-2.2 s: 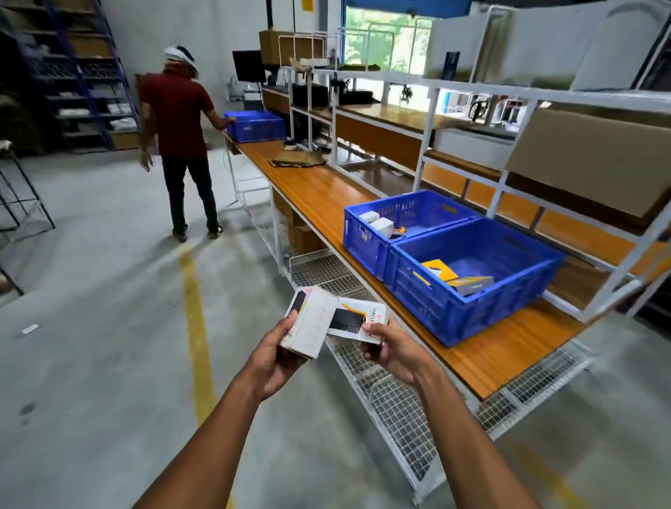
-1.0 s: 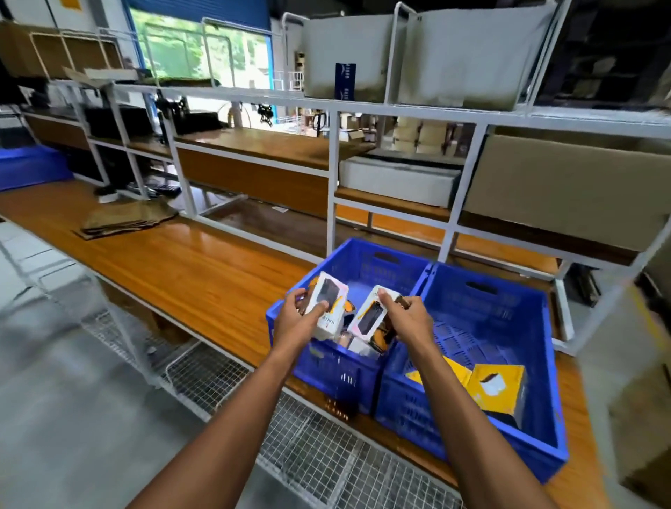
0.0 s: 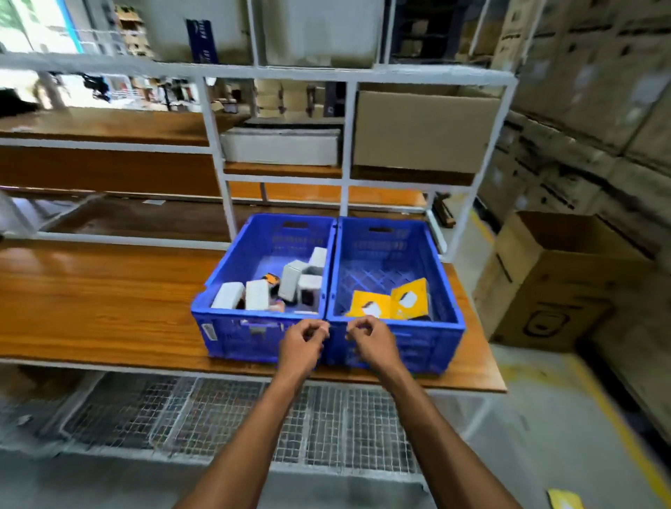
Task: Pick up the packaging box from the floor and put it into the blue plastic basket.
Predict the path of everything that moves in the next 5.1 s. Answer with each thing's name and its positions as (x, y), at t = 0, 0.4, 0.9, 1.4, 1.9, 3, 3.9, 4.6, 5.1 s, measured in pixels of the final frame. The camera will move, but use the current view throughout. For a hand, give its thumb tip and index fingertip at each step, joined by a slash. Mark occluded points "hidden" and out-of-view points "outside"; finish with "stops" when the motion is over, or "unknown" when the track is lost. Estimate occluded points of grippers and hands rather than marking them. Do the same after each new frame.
yellow charger box: (565, 501) (565, 501) (565, 501) (565, 501) (565, 501) (565, 501) (565, 501) outside outside
left hand: (323, 333)/(328, 334) (418, 420)/(426, 426) outside outside outside outside outside outside outside
right hand: (350, 327)/(349, 331) (487, 451)/(481, 449) outside outside outside outside outside outside outside

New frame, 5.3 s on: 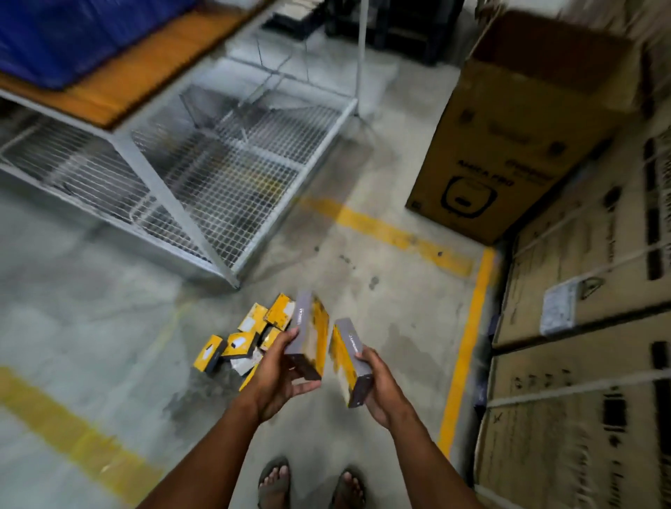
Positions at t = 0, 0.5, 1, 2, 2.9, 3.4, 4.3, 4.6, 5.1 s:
yellow charger box: (309, 335) (183, 281) outside outside outside outside outside stops
yellow charger box: (350, 362) (324, 307) outside outside outside outside outside stops
left hand: (302, 333)/(315, 347) (124, 293)/(209, 303) outside outside outside outside outside outside outside
right hand: (351, 354)/(346, 354) (346, 309)/(308, 303) outside/(15, 101) outside outside outside outside outside outside

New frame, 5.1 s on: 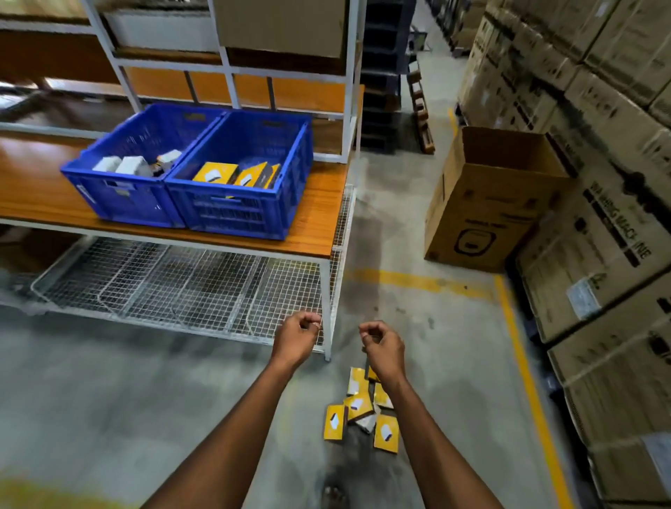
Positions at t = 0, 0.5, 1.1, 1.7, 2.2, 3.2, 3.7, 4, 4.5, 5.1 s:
white product box: (367, 422) (367, 422) (367, 422) (367, 422) (367, 422) (375, 416) (387, 410) (396, 380) (406, 331) (300, 323)
yellow charger box: (387, 432) (387, 432) (387, 432) (387, 432) (387, 432) (390, 427) (414, 423) (423, 390) (445, 331) (376, 324)
left hand: (315, 324)/(320, 321) (331, 395)/(336, 391) (400, 436)/(405, 430) (419, 423)/(416, 417) (394, 435)/(386, 426) (376, 418)/(371, 424) (392, 418)/(387, 425) (402, 392)/(401, 401) (426, 356)/(417, 362) (315, 359)/(309, 354)
right hand: (362, 336)/(359, 331) (385, 404)/(379, 398) (452, 442)/(450, 428) (456, 420)/(451, 406) (411, 446)/(404, 425) (386, 445)/(394, 413) (417, 419)/(408, 429) (437, 380)/(417, 392) (481, 314)/(434, 335) (414, 317)/(369, 326)

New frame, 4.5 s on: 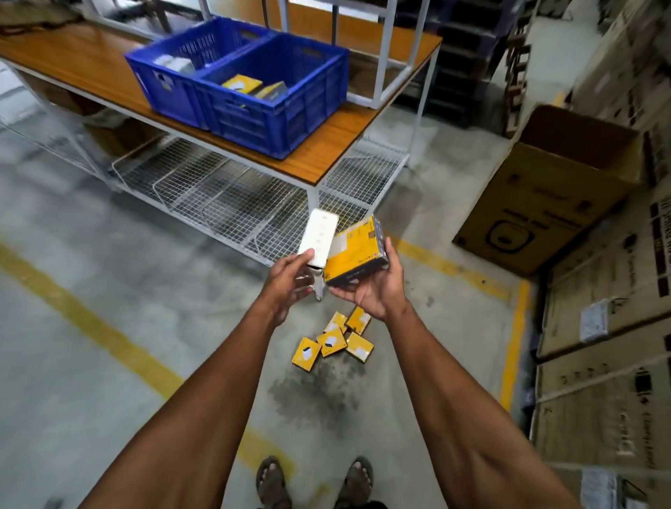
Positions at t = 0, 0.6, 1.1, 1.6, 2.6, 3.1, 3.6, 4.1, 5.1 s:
white product box: (318, 238) (214, 189) (168, 139) (161, 78) (194, 56) (200, 66) (200, 66) (200, 66) hidden
yellow charger box: (355, 252) (276, 210) (245, 142) (236, 73) (236, 81) stops
left hand: (314, 253)/(310, 261) (197, 205)/(210, 213) (148, 151)/(163, 162) (146, 79)/(155, 92) (173, 23)/(175, 49) (183, 33)/(190, 45) (205, 79)/(208, 90) (175, 130)/(177, 135) (215, 321)/(220, 312)
right hand: (382, 238)/(346, 253) (292, 202)/(269, 210) (249, 144)/(251, 153) (235, 75)/(238, 77) (216, 48)/(220, 51) (215, 53)/(215, 54) (219, 83)/(216, 81) (205, 140)/(203, 138) (258, 350)/(276, 335)

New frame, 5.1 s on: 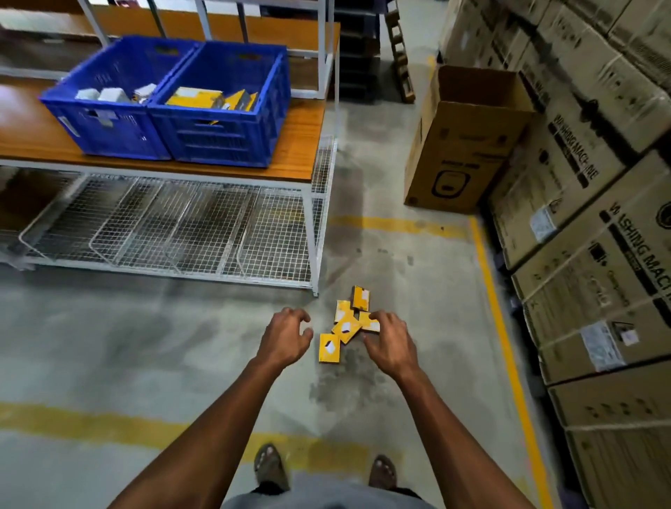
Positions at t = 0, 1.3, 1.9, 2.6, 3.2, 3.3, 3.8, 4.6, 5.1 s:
yellow charger box: (329, 347) (329, 347) (329, 347) (329, 347) (333, 345) (334, 345) (339, 344) (352, 315) (371, 279)
yellow charger box: (347, 327) (347, 327) (347, 327) (347, 327) (347, 330) (347, 330) (354, 331) (375, 303) (406, 253)
left hand: (310, 330)/(308, 322) (393, 304)/(388, 304) (397, 322)/(387, 304) (363, 360)/(355, 345) (342, 349)/(319, 335) (344, 349)/(318, 335) (351, 344)/(322, 331) (350, 313)/(346, 314) (365, 275)/(353, 279)
right hand: (366, 336)/(371, 318) (429, 300)/(431, 299) (429, 299)/(413, 287) (379, 332)/(372, 327) (353, 335)/(340, 317) (354, 336)/(340, 317) (355, 335)/(347, 317) (378, 306)/(377, 304) (413, 255)/(409, 255)

